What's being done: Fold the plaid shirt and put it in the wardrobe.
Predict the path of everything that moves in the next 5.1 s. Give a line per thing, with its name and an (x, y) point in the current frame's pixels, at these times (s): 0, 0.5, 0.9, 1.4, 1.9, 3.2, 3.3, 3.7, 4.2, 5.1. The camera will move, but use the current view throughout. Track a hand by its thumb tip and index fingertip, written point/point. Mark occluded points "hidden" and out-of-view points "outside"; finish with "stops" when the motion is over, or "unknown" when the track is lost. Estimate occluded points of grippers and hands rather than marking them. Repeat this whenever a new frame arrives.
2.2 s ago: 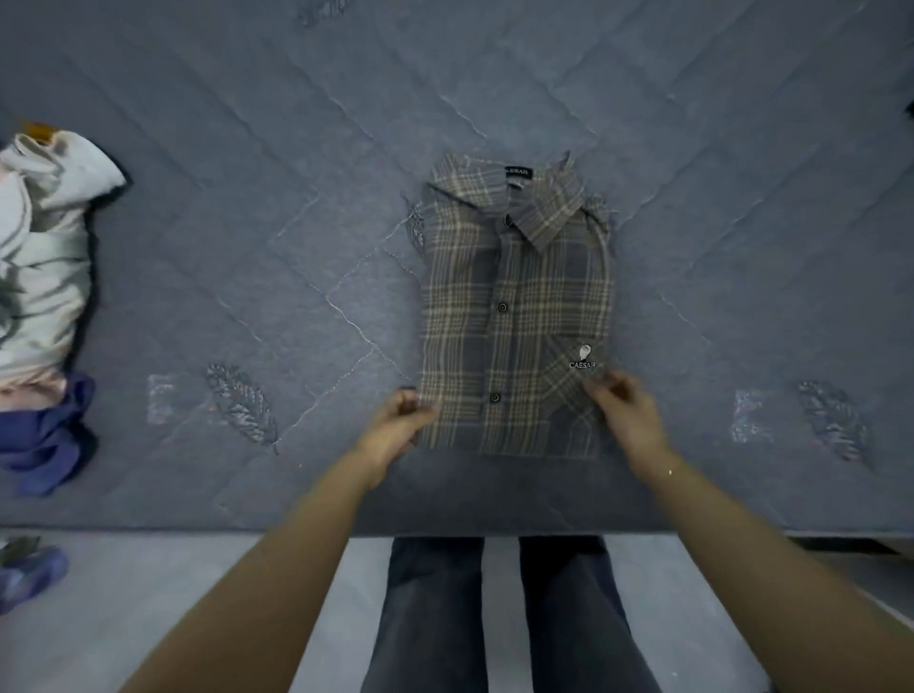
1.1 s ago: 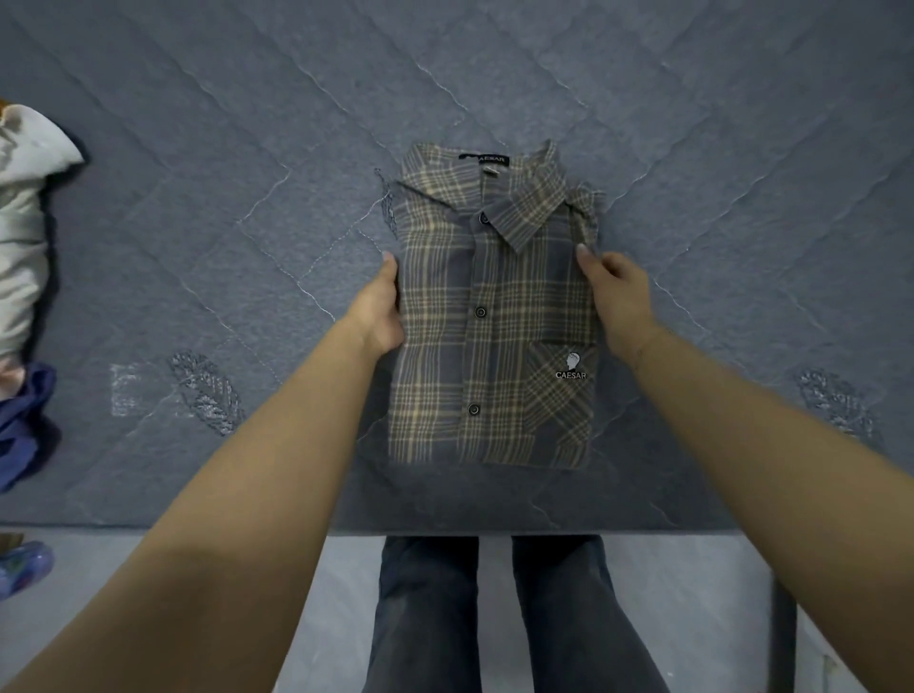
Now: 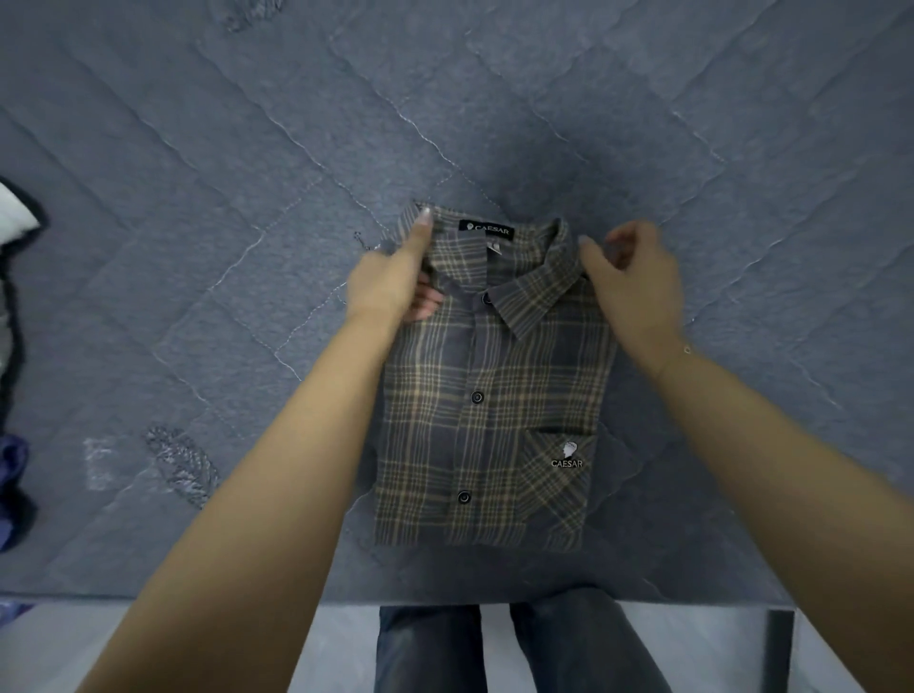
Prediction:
gray plaid shirt: (491, 386) (489, 385) (488, 386) (494, 391) (494, 387) outside outside hidden hidden hidden
left hand: (427, 212)/(428, 277) (437, 258)/(444, 265) (450, 277)/(447, 273) (468, 285)/(463, 275) (391, 261)/(387, 270) outside/(339, 674) outside unknown
right hand: (582, 238)/(604, 244) (541, 282)/(564, 233) (546, 306)/(529, 268) (584, 269)/(587, 230) (600, 248)/(599, 260) outside/(521, 568) outside unknown

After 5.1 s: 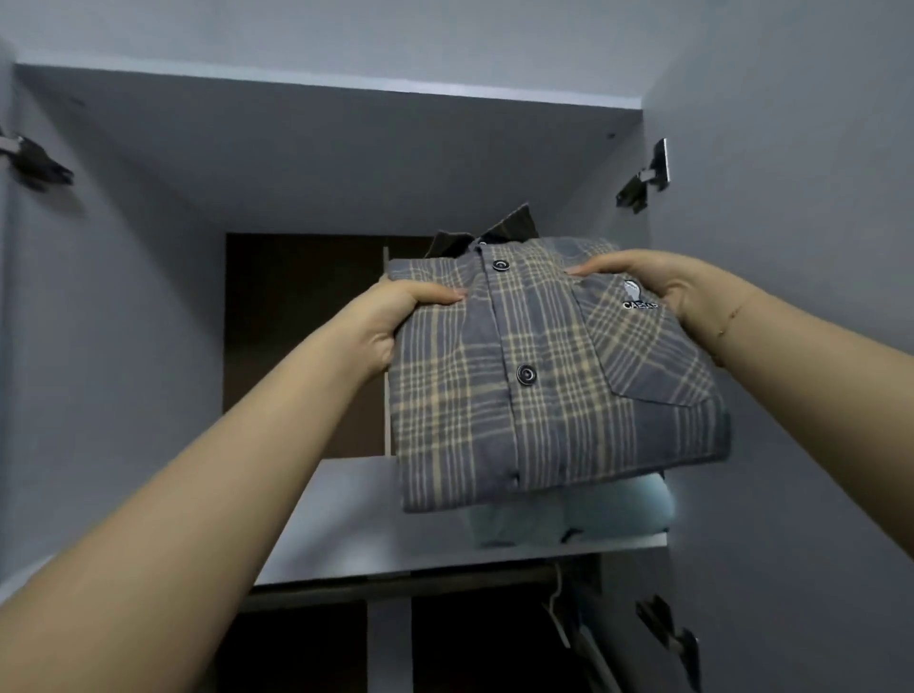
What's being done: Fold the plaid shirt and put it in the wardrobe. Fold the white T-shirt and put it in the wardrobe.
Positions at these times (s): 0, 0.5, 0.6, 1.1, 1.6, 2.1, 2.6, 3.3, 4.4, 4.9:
gray plaid shirt: (546, 364) (545, 410) (543, 411) (545, 409) (540, 409) (525, 414) (536, 412) (562, 414) hidden hidden
left hand: (460, 307)/(462, 299) (477, 396)/(486, 404) (479, 395)/(485, 403) (494, 413)/(496, 397) (492, 409)/(495, 425) (464, 420)/(472, 451) (460, 437)/(464, 441) (503, 509)/(485, 446) unknown
right hand: (566, 284)/(561, 295) (563, 388)/(570, 400) (557, 377)/(567, 397) (584, 389)/(593, 387) (497, 371)/(495, 376) (503, 397)/(498, 395) (608, 441)/(589, 399) (650, 498)/(655, 442) unknown

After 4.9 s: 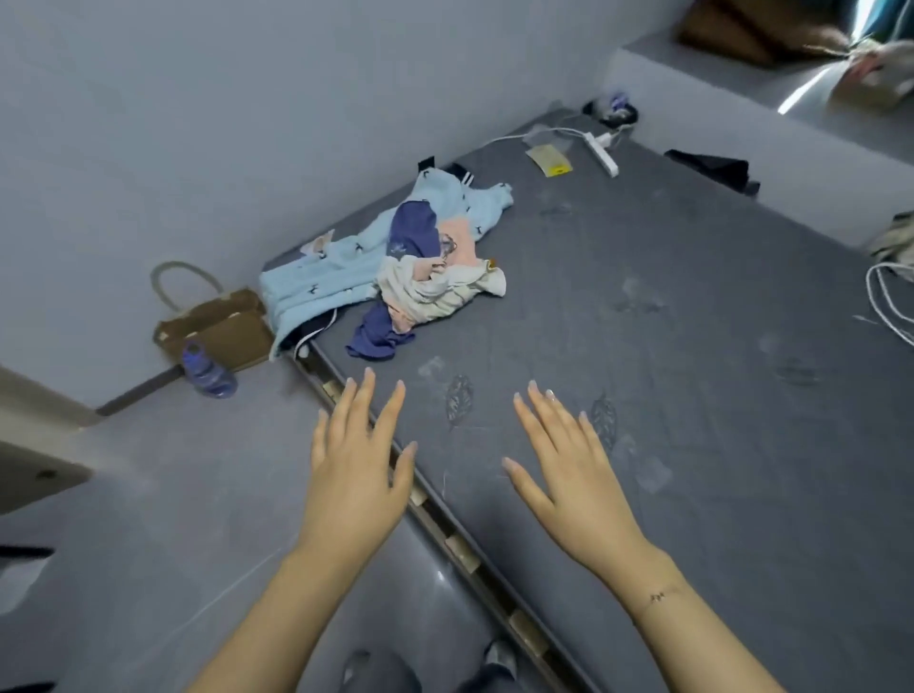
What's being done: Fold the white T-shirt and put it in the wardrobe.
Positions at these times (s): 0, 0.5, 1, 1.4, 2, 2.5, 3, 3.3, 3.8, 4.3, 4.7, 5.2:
white printed T-shirt: (436, 291) (436, 291) (436, 291) (431, 288) (446, 325) (477, 337) (515, 391) (551, 465) (549, 459) (535, 457) (530, 477) (524, 479)
pink top: (456, 243) (456, 243) (456, 243) (451, 244) (450, 258) (445, 270) (443, 284) stops
left hand: (412, 439)/(398, 378) (401, 319)/(401, 290) (436, 273)/(440, 265) (426, 276)/(430, 273) (413, 268)/(408, 272) (433, 314)/(438, 291) (516, 396)/(524, 380) (570, 497)/(571, 496) (534, 408)/(521, 389) (479, 412)/(485, 410) (473, 406)/(467, 396) (488, 411)/(479, 417)
right hand: (509, 454)/(524, 388) (462, 316)/(479, 293) (439, 299)/(449, 292) (439, 288)/(434, 287) (481, 350)/(477, 340) (501, 370)/(486, 380) (554, 451)/(551, 448) (609, 541)/(605, 544) (583, 477)/(589, 469) (580, 458)/(577, 450) (579, 445)/(585, 433) (560, 474)/(581, 478)

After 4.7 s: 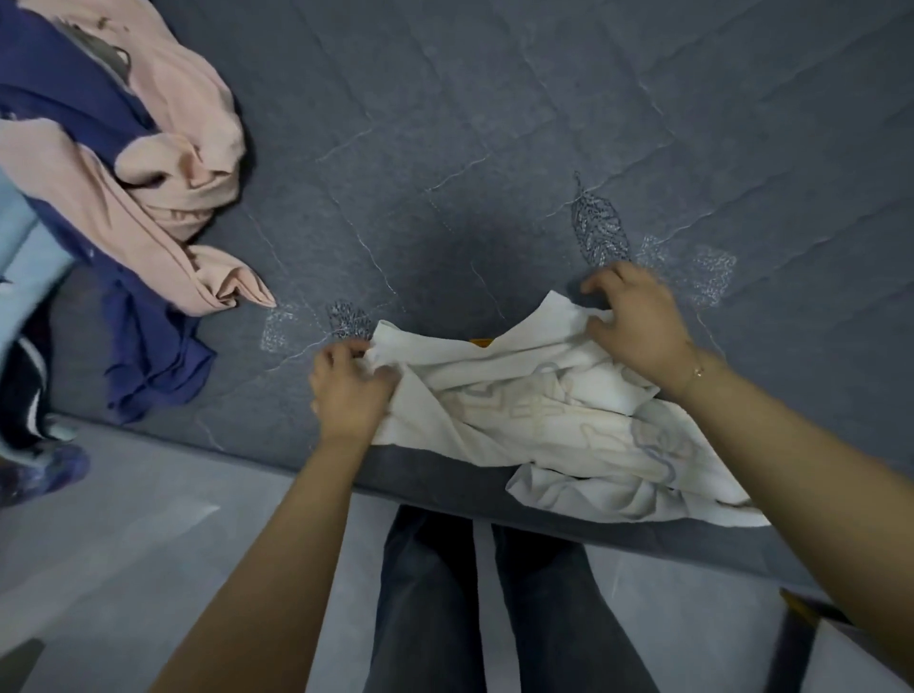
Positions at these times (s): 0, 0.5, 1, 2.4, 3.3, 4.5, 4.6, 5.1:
white printed T-shirt: (543, 414) (538, 427) (810, 561) hidden hidden (591, 272) (589, 273) (678, 277)
left hand: (391, 364)/(369, 349) (420, 364)/(411, 381) (648, 372)/(585, 416) unknown
right hand: (595, 321)/(591, 289) (583, 380)/(625, 379) outside unknown

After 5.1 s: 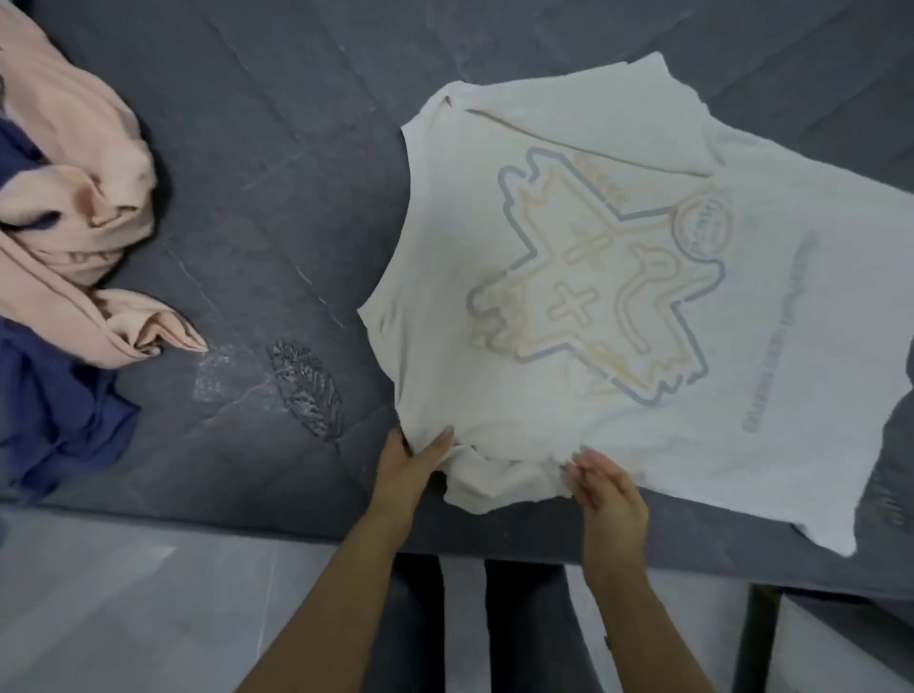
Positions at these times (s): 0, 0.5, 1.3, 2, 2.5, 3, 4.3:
white printed T-shirt: (628, 293) (639, 307) (616, 323) (630, 317) (626, 315) (623, 320) (664, 269)
left hand: (455, 426)/(435, 413) (446, 432)/(435, 411) (409, 511)/(391, 513) (381, 394)/(375, 406) (425, 441)/(406, 445) (400, 444)/(403, 451) (460, 365)/(454, 364)
right hand: (585, 475)/(578, 459) (558, 480)/(573, 454) (531, 556)/(528, 559) (652, 490)/(626, 476) (776, 487)/(753, 480) (836, 525)/(827, 519) (812, 464)/(801, 460)

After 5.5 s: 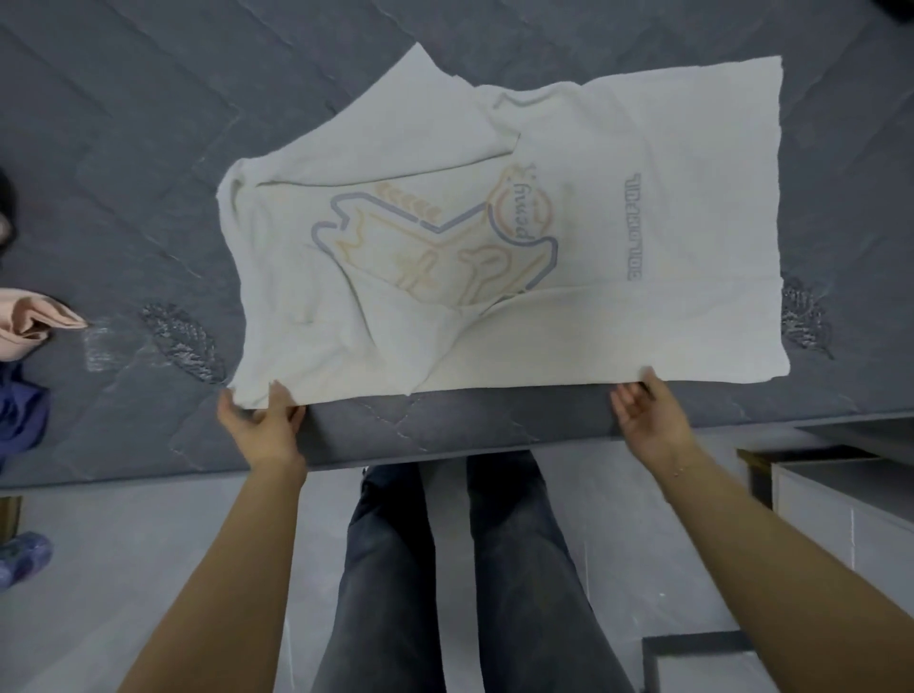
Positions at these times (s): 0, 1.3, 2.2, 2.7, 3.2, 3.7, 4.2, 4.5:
white printed T-shirt: (514, 243) (498, 249) (521, 250) (532, 251) (500, 250) (517, 249) (497, 247) (490, 250)
left hand: (280, 384)/(238, 387) (291, 364)/(277, 325) (640, 307)/(626, 305) (647, 343)/(656, 316) (591, 324)/(588, 287) (320, 319)/(293, 337) (296, 383)/(274, 387) (309, 381)/(285, 366)
right hand: (638, 368)/(625, 370) (509, 321)/(515, 315) (763, 369)/(757, 380) (692, 357)/(693, 319) (706, 326)/(736, 292) (412, 367)/(420, 380) (440, 344)/(441, 343) (437, 335)/(445, 350)

